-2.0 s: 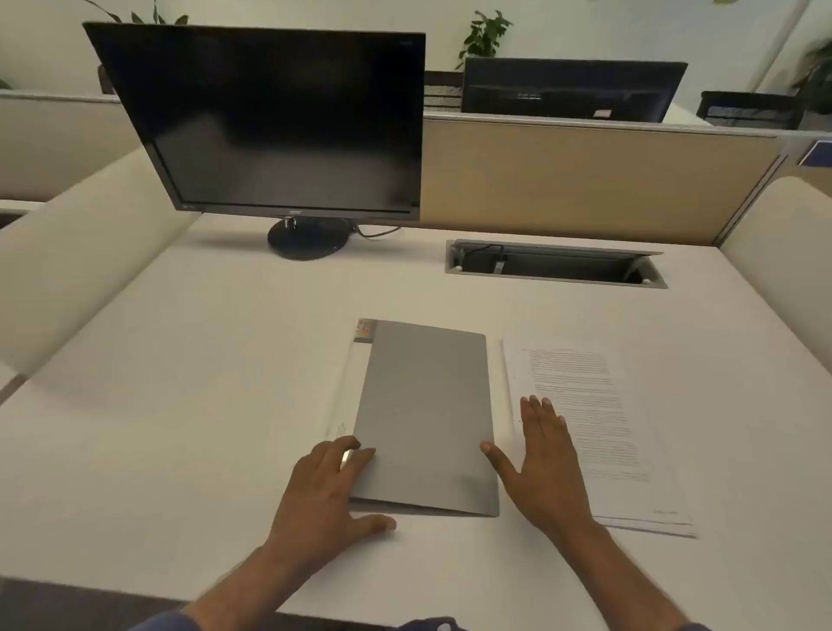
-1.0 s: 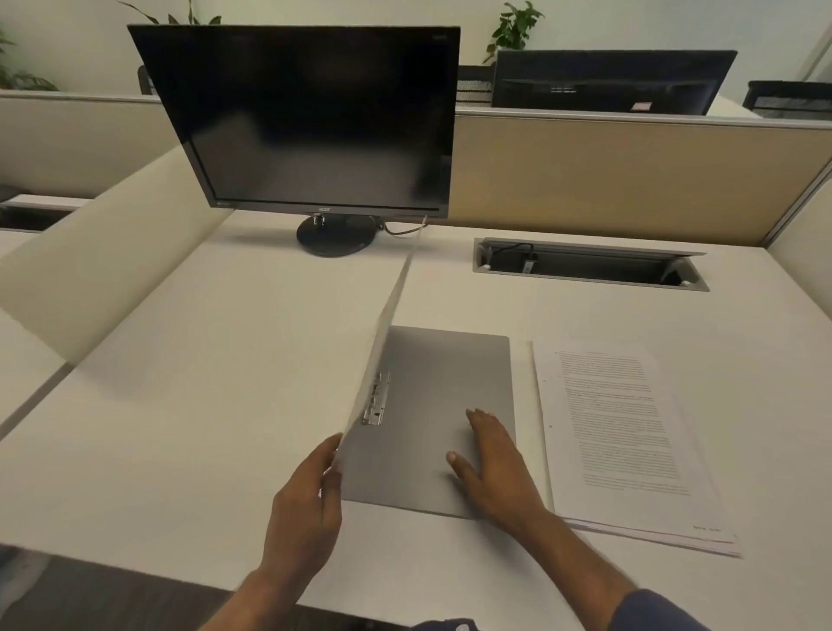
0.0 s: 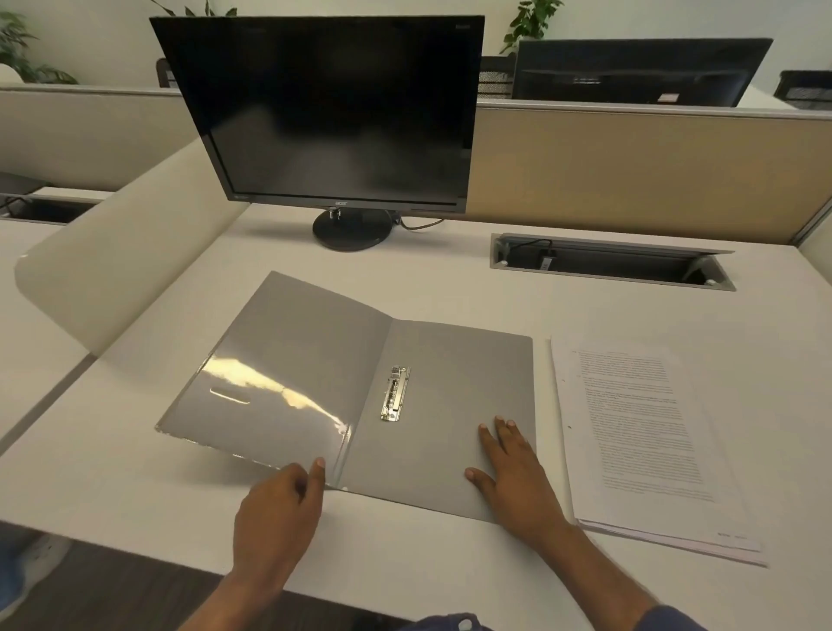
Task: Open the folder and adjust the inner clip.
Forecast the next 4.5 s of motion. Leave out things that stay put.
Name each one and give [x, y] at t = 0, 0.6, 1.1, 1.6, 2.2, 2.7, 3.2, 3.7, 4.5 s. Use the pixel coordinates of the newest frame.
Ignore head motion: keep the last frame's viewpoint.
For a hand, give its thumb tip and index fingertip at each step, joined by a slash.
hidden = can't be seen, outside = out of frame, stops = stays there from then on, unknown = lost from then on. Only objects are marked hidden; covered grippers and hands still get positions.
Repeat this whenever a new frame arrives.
left hand: [319, 460]/[304, 509] [398, 439]/[356, 383] stops
right hand: [469, 461]/[485, 417] [470, 463]/[486, 419] [458, 460]/[482, 418] [385, 404]/[425, 374] [378, 409]/[425, 370] [378, 405]/[421, 372] [379, 359]/[402, 347] [395, 339]/[400, 345] [448, 386]/[454, 370]

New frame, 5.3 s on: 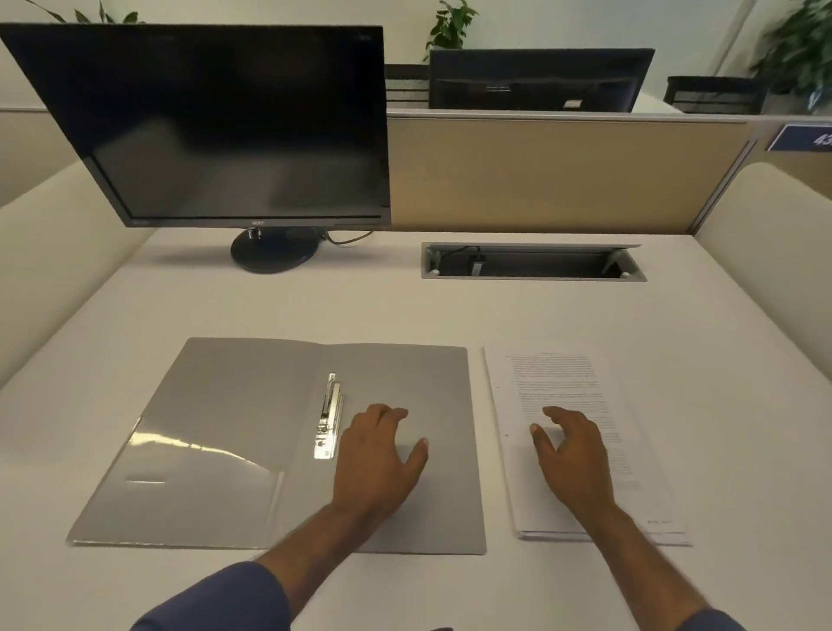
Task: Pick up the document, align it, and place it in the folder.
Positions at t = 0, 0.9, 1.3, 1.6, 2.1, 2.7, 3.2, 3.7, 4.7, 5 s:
stack of printed white papers: [575, 435] [575, 435] [572, 434] [581, 433] [583, 434] [572, 433] [563, 429] [518, 415] [466, 414] [471, 416]
left hand: [424, 441]/[406, 413] [528, 455]/[510, 457] [539, 447]/[528, 443] [555, 442]/[530, 435] [571, 430]/[549, 420] [536, 436]/[522, 426] [512, 447]/[511, 436] [456, 438]/[462, 428] [294, 427]/[280, 397] [305, 429]/[290, 394]
right hand: [536, 429]/[545, 411] [611, 439]/[618, 430] [611, 439]/[617, 433] [611, 439]/[617, 430] [611, 438]/[618, 429] [613, 441]/[620, 427] [608, 444]/[639, 425] [572, 430]/[565, 420] [509, 424]/[504, 414] [512, 424]/[507, 414]

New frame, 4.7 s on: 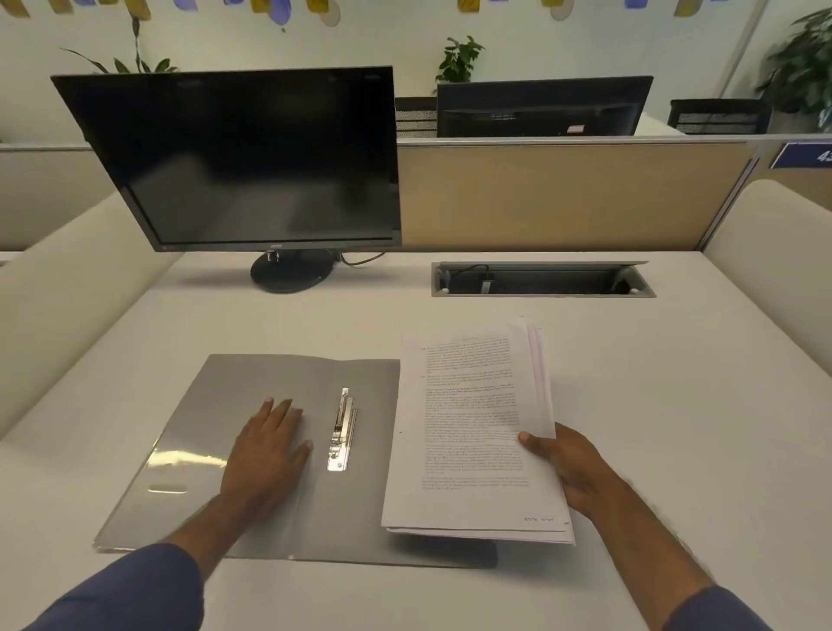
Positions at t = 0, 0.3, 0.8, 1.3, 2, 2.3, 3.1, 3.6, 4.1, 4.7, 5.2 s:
grey plastic folder with metal clip: [315, 451] [325, 449] [389, 448] stops
stack of printed white papers: [474, 427] [480, 430] [495, 437] [497, 455] [491, 453] [490, 452] [490, 449] stops
left hand: [307, 439]/[294, 411] [317, 441]/[304, 407] [376, 440]/[361, 404] [384, 439]/[367, 404] [436, 524]/[410, 472] [443, 541]/[409, 469] [443, 554]/[408, 466] [441, 554]/[412, 466] [442, 553]/[411, 468] stops
right hand: [517, 437]/[512, 427] [519, 436]/[515, 427] [533, 442]/[528, 433] [536, 457]/[529, 447] [537, 437]/[550, 422] [533, 433]/[549, 422] [530, 437]/[538, 431] [537, 437]/[533, 431] [546, 449]/[554, 451] [551, 482]/[547, 473] [532, 551]/[550, 451]

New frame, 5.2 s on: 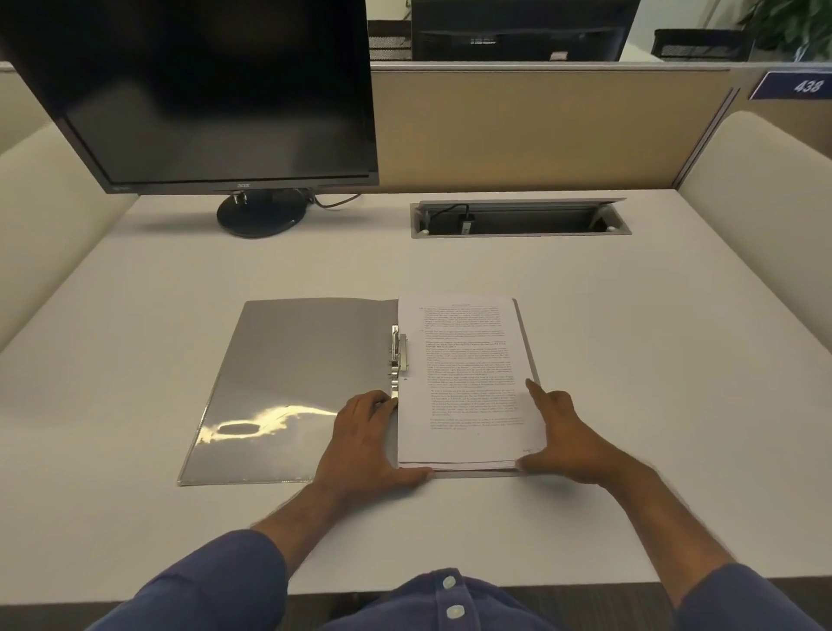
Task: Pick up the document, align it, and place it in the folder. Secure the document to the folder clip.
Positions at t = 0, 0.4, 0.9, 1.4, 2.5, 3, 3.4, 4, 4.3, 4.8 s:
right hand: [515, 465]/[531, 379] [506, 455]/[523, 368] [437, 326]/[453, 290] [406, 315]/[421, 292] [399, 313]/[411, 295] [405, 315]/[413, 302] [415, 314]/[413, 298] [443, 306]/[431, 301] [450, 299]/[440, 295] [463, 303]/[454, 299]

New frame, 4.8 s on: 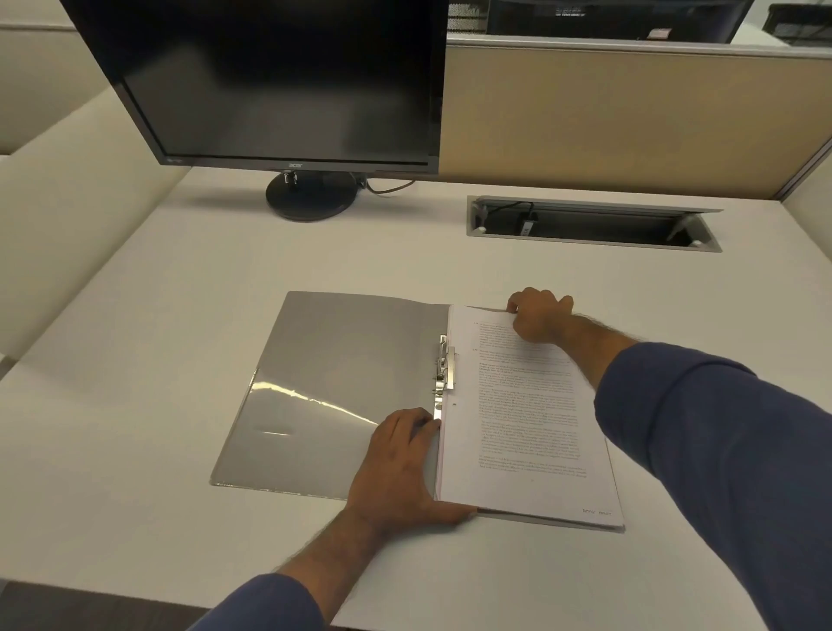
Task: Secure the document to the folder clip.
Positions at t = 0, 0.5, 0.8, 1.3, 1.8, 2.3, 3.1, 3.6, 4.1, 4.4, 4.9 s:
right hand: [519, 316]/[509, 310] [536, 319]/[527, 307] [537, 322]/[528, 312] [597, 347]/[587, 344] [593, 354]/[579, 355] [594, 367]/[594, 372] [604, 379]/[583, 369] [607, 364]/[583, 353] [593, 349]/[586, 350] [576, 334]/[565, 306] [561, 334]/[559, 314]

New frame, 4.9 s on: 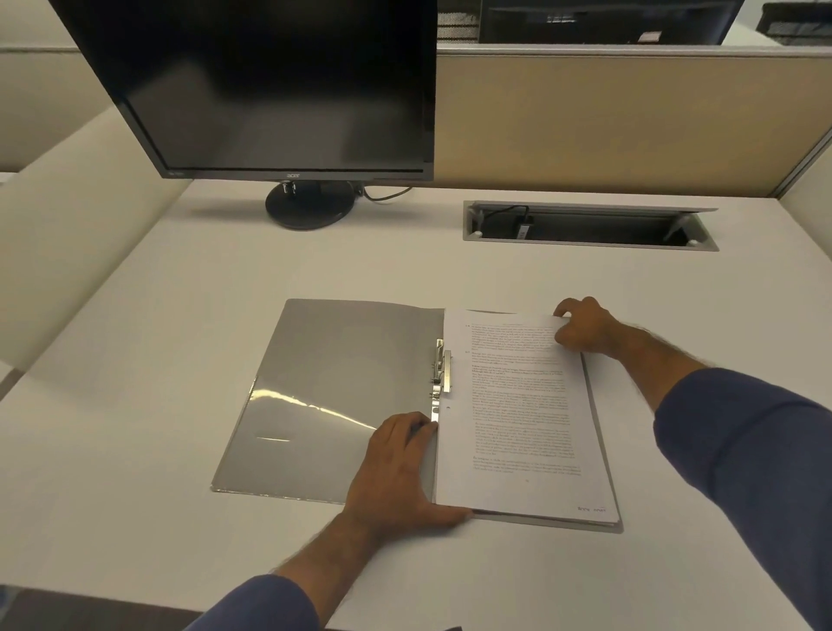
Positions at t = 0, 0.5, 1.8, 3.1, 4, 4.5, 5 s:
right hand: [558, 336]/[556, 316] [529, 333]/[547, 321] [521, 332]/[540, 321] [591, 398]/[591, 407] [590, 530]/[592, 435] [586, 528]/[587, 435] [584, 525]/[585, 434]

